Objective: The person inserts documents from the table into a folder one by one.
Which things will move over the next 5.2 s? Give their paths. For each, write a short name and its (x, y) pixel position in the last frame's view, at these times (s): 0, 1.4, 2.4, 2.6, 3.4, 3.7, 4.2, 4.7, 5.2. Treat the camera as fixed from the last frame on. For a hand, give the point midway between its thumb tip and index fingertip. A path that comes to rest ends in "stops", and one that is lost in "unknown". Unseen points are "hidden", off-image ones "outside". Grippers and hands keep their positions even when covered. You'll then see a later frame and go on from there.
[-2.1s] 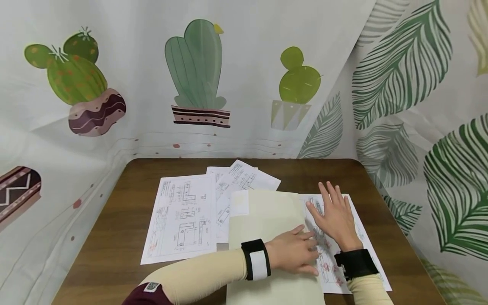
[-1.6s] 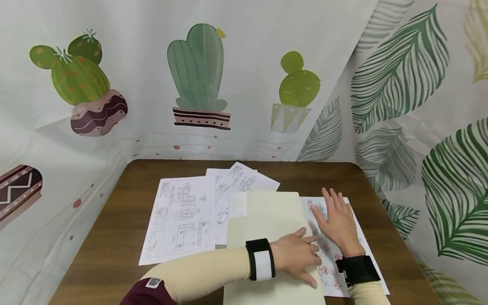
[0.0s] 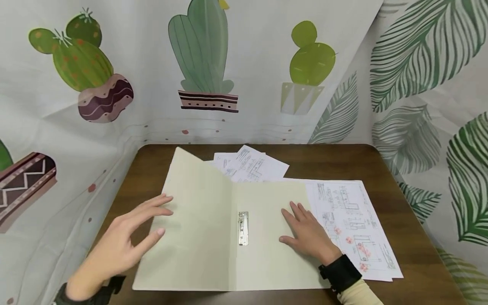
left hand: (169, 222) (229, 227) stops
right hand: (278, 224) (278, 223) (275, 223) (271, 222) (247, 222) (245, 221) (244, 222) (243, 217) (235, 218)

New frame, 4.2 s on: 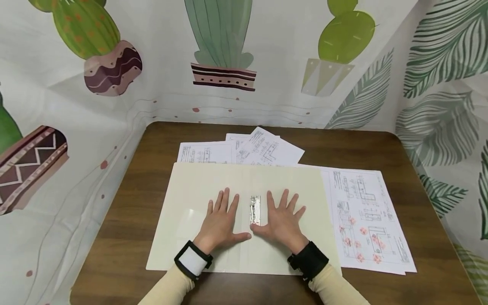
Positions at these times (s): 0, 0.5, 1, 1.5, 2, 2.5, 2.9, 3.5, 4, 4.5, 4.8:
right hand: (256, 208) (255, 204) (247, 205) (251, 188) (260, 189) (285, 206) (286, 207) (292, 203) (342, 186) (377, 198) (371, 200)

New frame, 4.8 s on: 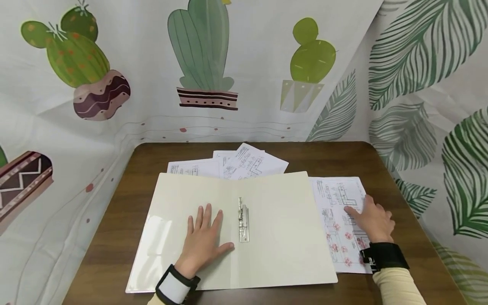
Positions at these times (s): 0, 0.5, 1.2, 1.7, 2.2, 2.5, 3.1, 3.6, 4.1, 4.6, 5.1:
drawing sheet with red stamps: (346, 222) (350, 222) (355, 222) (356, 222) (357, 223) (356, 222) (385, 199) (366, 181) (324, 199) (300, 211) (291, 217)
right hand: (353, 205) (356, 205) (362, 203) (362, 205) (375, 204) (379, 208) (420, 186) (397, 171) (348, 180) (324, 188) (313, 192)

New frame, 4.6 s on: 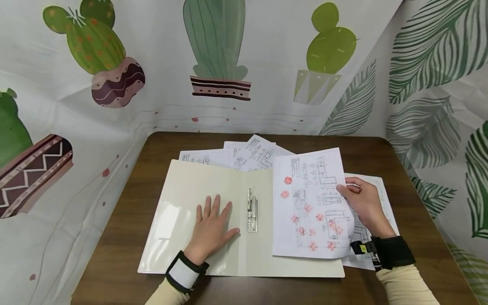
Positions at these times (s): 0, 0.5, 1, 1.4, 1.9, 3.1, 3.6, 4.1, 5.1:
drawing sheet with red stamps: (310, 205) (300, 211) (293, 213) (290, 215) stops
right hand: (336, 183) (324, 187) (316, 190) (312, 192) (311, 194) (313, 196) (312, 200) stops

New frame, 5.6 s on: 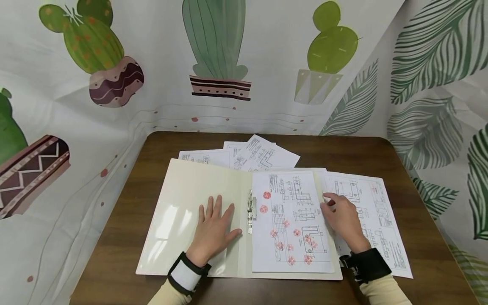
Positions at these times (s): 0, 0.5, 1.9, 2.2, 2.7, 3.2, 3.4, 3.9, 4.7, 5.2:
black-and-white drawing sheet: (364, 222) (364, 222) (365, 221) (365, 221) (366, 220) (367, 221) (367, 221) (370, 223) (384, 199) (397, 177)
right hand: (319, 199) (343, 191) (371, 191) (371, 192) (371, 189) (386, 187) (385, 192) (391, 196) (412, 174) (435, 154)

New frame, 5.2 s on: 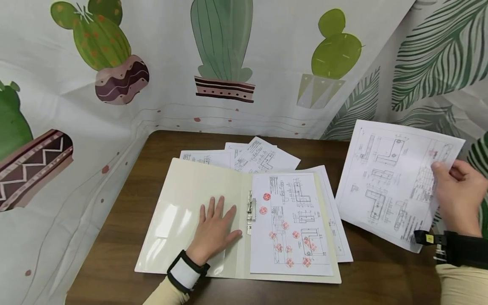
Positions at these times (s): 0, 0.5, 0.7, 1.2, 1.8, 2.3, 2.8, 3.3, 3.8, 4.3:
black-and-white drawing sheet: (396, 182) (402, 164) (395, 165) (350, 184) (318, 208) (305, 218) (295, 221) (291, 222) stops
right hand: (434, 161) (451, 151) (437, 150) (385, 159) (341, 174) (322, 183) (310, 186) (307, 188) stops

